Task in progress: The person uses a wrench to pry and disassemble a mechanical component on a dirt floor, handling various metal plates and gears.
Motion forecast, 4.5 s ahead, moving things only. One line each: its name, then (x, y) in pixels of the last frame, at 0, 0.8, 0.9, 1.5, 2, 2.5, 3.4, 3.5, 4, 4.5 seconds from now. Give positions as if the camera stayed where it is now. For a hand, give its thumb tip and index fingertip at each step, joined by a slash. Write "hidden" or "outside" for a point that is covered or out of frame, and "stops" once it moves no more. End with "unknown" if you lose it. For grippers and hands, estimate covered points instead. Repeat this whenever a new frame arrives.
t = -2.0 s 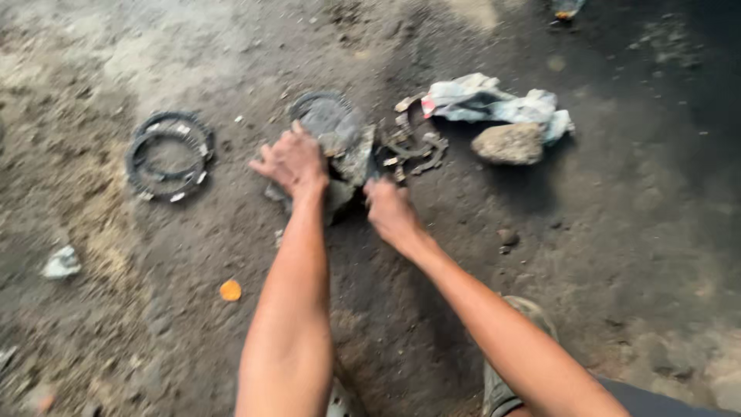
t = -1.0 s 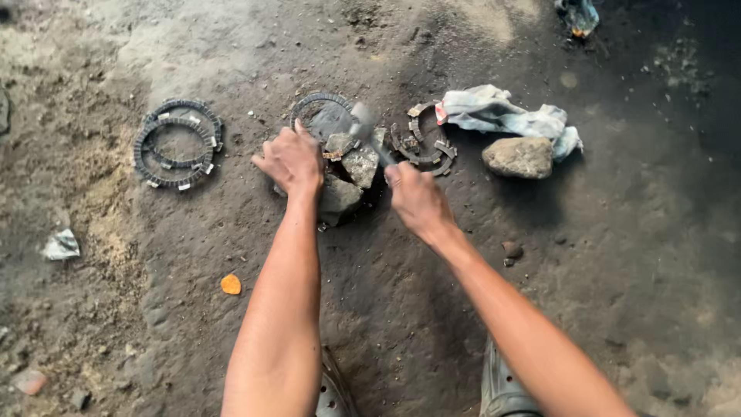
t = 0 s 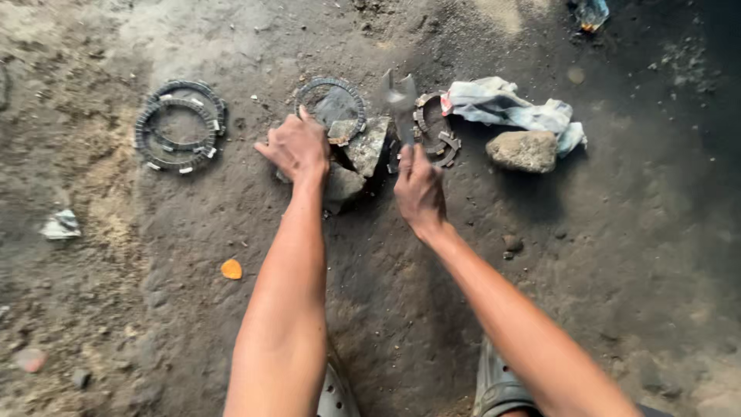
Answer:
silver open-end wrench: (406, 137) (405, 129) (391, 152) (390, 151) (409, 127) (395, 127) (391, 131) (391, 158) (403, 124) (384, 131)
right hand: (404, 147)/(407, 163) (395, 140)/(397, 151) (401, 144)/(405, 156) (403, 161)/(408, 148) (402, 139)/(404, 155) (397, 143)/(404, 158) (398, 151)/(399, 158) (389, 154)/(394, 148) (399, 146)/(400, 155) (389, 143)/(397, 157)

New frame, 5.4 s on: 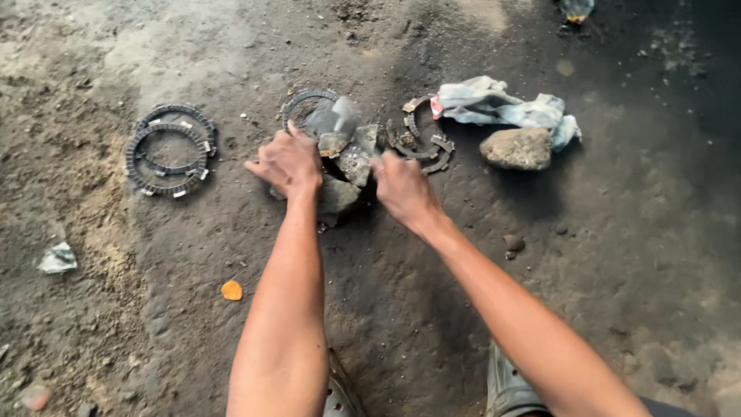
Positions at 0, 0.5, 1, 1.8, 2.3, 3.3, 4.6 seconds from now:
silver open-end wrench: (372, 155) (390, 143) (375, 158) (390, 132) (375, 159) (370, 160) (371, 167)
right hand: (380, 164)/(388, 173) (382, 164)/(392, 146) (376, 165)/(387, 171) (379, 153)/(383, 169) (375, 163)/(384, 174) (369, 162)/(379, 177) (373, 166)/(376, 173)

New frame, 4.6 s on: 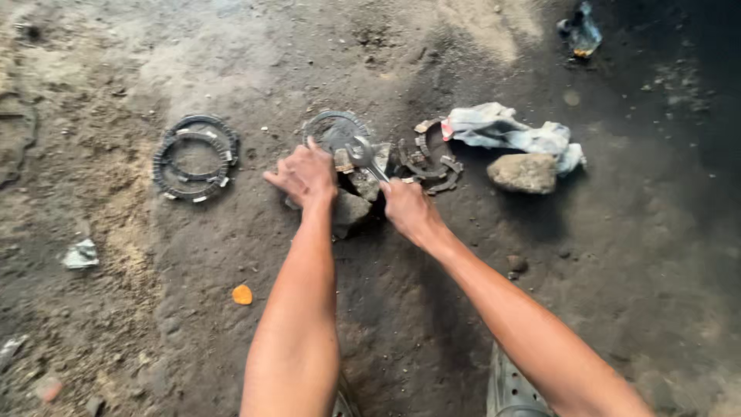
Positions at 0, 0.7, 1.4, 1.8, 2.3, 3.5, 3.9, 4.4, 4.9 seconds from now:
silver open-end wrench: (382, 177) (386, 166) (380, 164) (400, 145) (385, 181) (391, 170) (379, 177) (404, 153) (383, 160)
right hand: (385, 176)/(387, 183) (389, 171)/(391, 177) (388, 184)/(391, 199) (388, 172)/(396, 181) (385, 187)/(392, 197) (396, 170)/(394, 179) (378, 177)/(384, 188) (397, 158)/(398, 167) (382, 161)/(388, 176)

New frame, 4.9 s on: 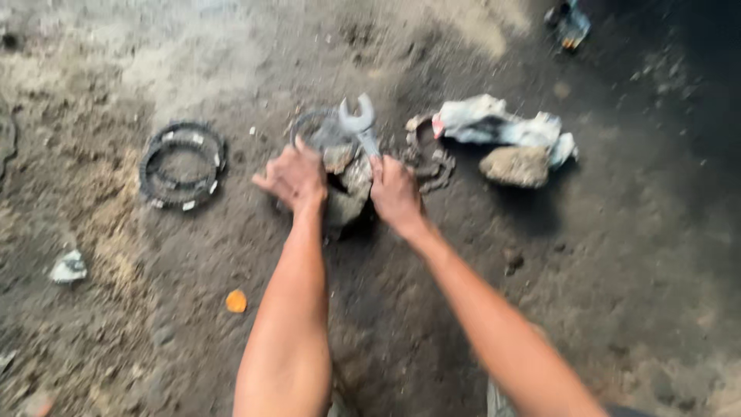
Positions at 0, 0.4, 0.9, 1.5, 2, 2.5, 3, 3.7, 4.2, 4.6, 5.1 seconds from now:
silver open-end wrench: (374, 155) (399, 154) (380, 164) (371, 170) (401, 137) (378, 155) (386, 159) (369, 173) (388, 152) (371, 178) (397, 144)
right hand: (373, 157)/(380, 171) (391, 173)/(389, 179) (380, 170)/(391, 184) (371, 173)/(380, 185) (384, 161)/(385, 171) (383, 179)/(390, 182) (389, 154)/(388, 170) (368, 177)/(379, 189) (380, 165)/(382, 177) (373, 174)/(377, 183) (388, 170)/(385, 176)

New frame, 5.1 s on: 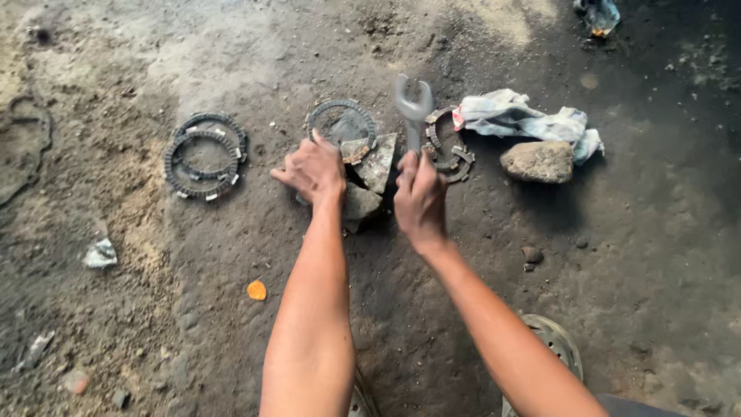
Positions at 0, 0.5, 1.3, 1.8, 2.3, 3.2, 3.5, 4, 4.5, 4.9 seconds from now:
silver open-end wrench: (413, 145) (392, 153) (437, 185) (417, 142) (388, 185) (392, 177) (388, 175) (395, 156) (389, 171) (403, 166)
right hand: (403, 170)/(399, 176) (390, 169)/(396, 175) (426, 221)/(423, 202) (416, 190)/(406, 205) (395, 204)/(400, 212) (406, 192)/(411, 198) (399, 190)/(400, 206) (396, 199)/(402, 214) (403, 193)/(406, 202) (404, 194)/(408, 204)

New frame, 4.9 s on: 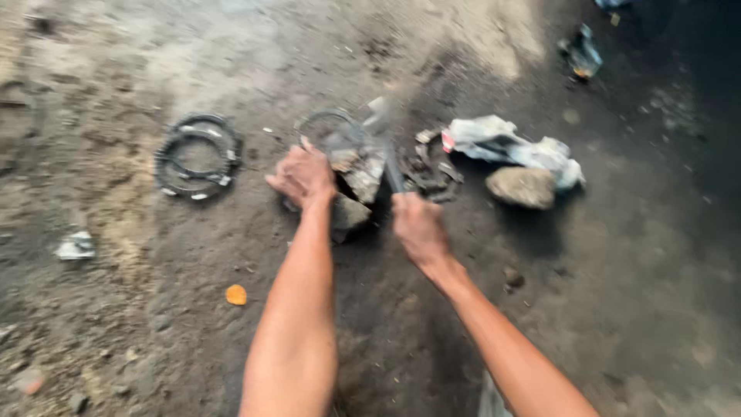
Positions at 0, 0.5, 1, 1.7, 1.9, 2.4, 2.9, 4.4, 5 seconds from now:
silver open-end wrench: (394, 170) (391, 177) (393, 165) (388, 179) (385, 166) (386, 180) (374, 182) (387, 165) (376, 181)
left hand: (304, 139)/(304, 157) (306, 136)/(304, 153) (303, 134)/(301, 149) (304, 135)/(305, 153) (301, 134)/(302, 153) (307, 133)/(305, 153) (321, 136)/(307, 155) (300, 144)/(298, 157) (310, 142)/(295, 164)
right hand: (394, 198)/(398, 207) (401, 199)/(412, 193) (393, 205)/(395, 219) (389, 204)/(396, 209) (391, 204)/(396, 216) (395, 208)/(400, 223) (384, 214)/(392, 223) (397, 188)/(401, 200) (382, 208)/(393, 219)

